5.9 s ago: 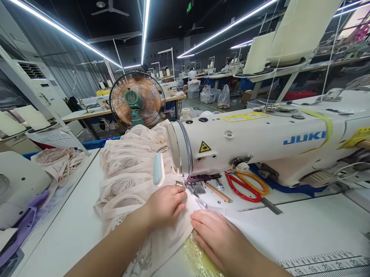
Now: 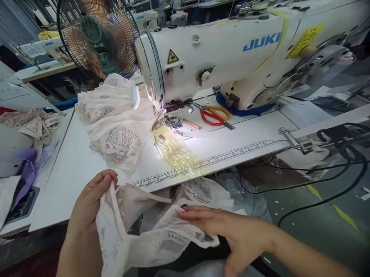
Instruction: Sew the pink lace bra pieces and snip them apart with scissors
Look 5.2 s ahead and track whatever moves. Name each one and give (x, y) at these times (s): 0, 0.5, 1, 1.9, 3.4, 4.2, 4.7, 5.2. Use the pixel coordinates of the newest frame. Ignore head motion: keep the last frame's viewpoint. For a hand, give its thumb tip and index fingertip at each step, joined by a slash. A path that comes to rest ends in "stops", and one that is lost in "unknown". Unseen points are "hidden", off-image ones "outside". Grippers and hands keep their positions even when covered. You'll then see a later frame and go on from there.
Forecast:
pink lace bra piece: (142, 235) (126, 212) (132, 168) (129, 162) (121, 147) (120, 146) (119, 145) (117, 142)
right hand: outside/(184, 229) (179, 236)/(161, 203) (156, 149)/(158, 154) (173, 141)/(168, 145) (177, 155)/(168, 151) (177, 155)/(169, 154) stops

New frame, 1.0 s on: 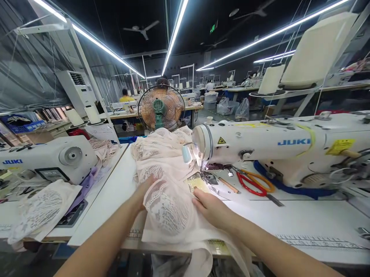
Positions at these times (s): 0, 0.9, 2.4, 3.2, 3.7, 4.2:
pink lace bra piece: (171, 212) (168, 204) (163, 186) (166, 185) (165, 184) (164, 181)
right hand: (196, 199)/(198, 206) (211, 197)/(205, 199) (217, 215)/(206, 206) (218, 214)/(209, 210) stops

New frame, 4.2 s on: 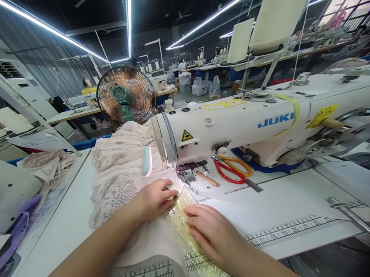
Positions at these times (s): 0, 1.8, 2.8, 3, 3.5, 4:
pink lace bra piece: (124, 204) outside (153, 234) (149, 237) (157, 246) (154, 237)
right hand: (196, 228)/(187, 229) (228, 267)/outside (168, 239)/(160, 213) (168, 236)/(160, 206) (188, 232)/(177, 212) (192, 225)/(182, 210)

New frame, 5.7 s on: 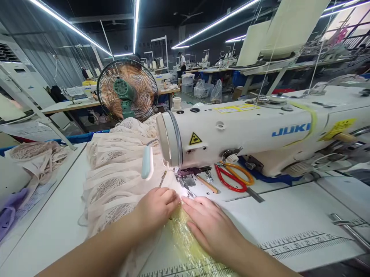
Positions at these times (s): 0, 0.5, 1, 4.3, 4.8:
pink lace bra piece: (127, 219) (129, 213) (129, 209) (109, 214) (109, 214)
pink lace bra piece: hidden hidden hidden outside (131, 236)
left hand: (177, 205)/(182, 202) (175, 197)/(179, 195) (172, 191)/(176, 192) unknown
right hand: (191, 220)/(181, 207) (192, 220)/(183, 209) (193, 220)/(184, 211) outside (188, 218)/(180, 222)

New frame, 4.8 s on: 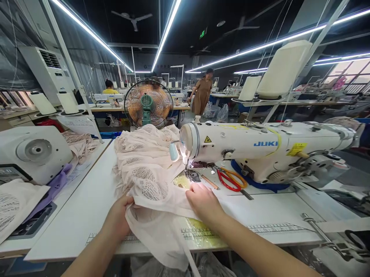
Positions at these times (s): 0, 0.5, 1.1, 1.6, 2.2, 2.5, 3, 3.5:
pink lace bra piece: (155, 202) (155, 185) (150, 185) (148, 183) (147, 183) (146, 182) stops
left hand: (137, 195)/(140, 185) (148, 180)/(153, 171) (195, 200)/(190, 188) (193, 186)/(188, 184) (192, 191)/(190, 182) (189, 189)/(189, 180) (187, 194)/(192, 191) (182, 189)/(188, 187)
right hand: (196, 198)/(190, 202) (179, 198)/(171, 190) (206, 218)/(196, 208) (202, 220)/(192, 208) (201, 219)/(191, 206) (198, 215)/(189, 202) stops

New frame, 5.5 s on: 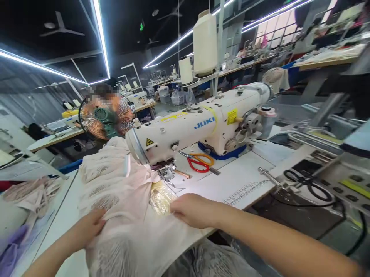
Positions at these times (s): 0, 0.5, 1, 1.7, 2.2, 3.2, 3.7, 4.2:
pink lace bra piece: (133, 239) (141, 240) (136, 237) (139, 238) (141, 231) (141, 228) (138, 225) (121, 222)
left hand: (101, 215)/(106, 220) (150, 190)/(152, 187) (147, 172)/(150, 172) (162, 196)/(162, 185) (162, 196)/(161, 183) (161, 197)/(161, 185) (159, 192)/(159, 183) (161, 198)/(165, 193)
right hand: (178, 214)/(176, 218) (162, 221)/(160, 213) (153, 239)/(142, 221) (174, 209)/(167, 202) (173, 207)/(167, 201) (173, 206)/(166, 201) (172, 205)/(166, 198) (172, 206)/(165, 198)

